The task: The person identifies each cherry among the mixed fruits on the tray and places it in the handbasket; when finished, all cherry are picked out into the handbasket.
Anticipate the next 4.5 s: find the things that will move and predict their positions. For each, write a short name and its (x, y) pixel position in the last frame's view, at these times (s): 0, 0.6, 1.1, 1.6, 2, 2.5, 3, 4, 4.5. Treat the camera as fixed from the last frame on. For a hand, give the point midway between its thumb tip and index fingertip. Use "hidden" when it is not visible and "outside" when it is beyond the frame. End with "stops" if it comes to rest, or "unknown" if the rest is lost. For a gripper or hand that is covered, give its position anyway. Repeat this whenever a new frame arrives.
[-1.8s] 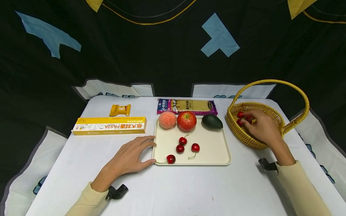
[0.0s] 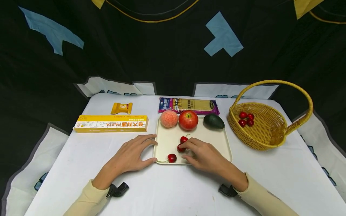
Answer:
red cherry: (172, 158) (172, 158) (171, 159) (176, 151) (193, 135) (208, 128) (222, 123) (244, 120) (250, 122)
right hand: (178, 152) (168, 158) (166, 160) (172, 152) (187, 137) (203, 129) (217, 124) (239, 120) (245, 123)

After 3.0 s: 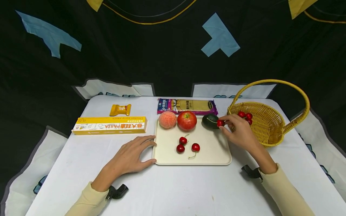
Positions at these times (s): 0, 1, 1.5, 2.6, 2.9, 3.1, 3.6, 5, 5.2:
red cherry: (221, 123) (242, 119) (248, 122) (247, 126) stops
right hand: (216, 124) (237, 120) (244, 123) (241, 126) (241, 126) (242, 124) (239, 119) (194, 147) (192, 148)

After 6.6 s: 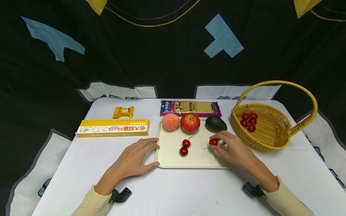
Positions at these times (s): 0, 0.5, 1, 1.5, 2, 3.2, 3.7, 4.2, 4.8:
red cherry: (214, 142) (232, 131) (242, 128) (251, 126) (257, 125) (259, 126) (259, 128) stops
right hand: (207, 144) (225, 133) (236, 129) (245, 127) (251, 124) (252, 126) (249, 124) (242, 120) (216, 130)

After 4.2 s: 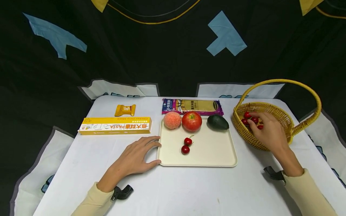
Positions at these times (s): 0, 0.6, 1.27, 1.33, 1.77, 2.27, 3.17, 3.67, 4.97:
dark red cherry: (185, 150) (185, 150) (185, 150) (185, 150) (185, 150) (187, 153) (208, 138) (229, 126) (252, 124)
right hand: (244, 119) (218, 128) (192, 143) (190, 145) (182, 151) (182, 155) (202, 139) (222, 127) (245, 125)

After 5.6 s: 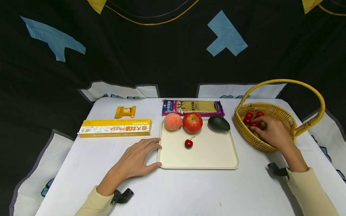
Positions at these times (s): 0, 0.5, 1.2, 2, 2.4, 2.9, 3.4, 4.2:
right hand: (247, 126) (247, 127) (246, 118) (218, 126) (198, 139) (186, 146) (184, 149) (187, 152)

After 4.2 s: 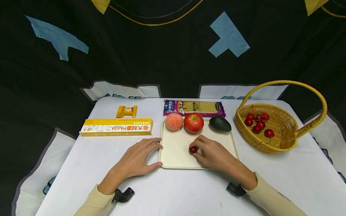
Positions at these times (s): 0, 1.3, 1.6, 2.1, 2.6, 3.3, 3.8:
red cherry: (193, 149) (229, 135) (239, 129) (250, 125) (259, 124) (265, 126) (265, 129)
right hand: (188, 152) (225, 137) (234, 131) (245, 127) (253, 125) (259, 126) (258, 129)

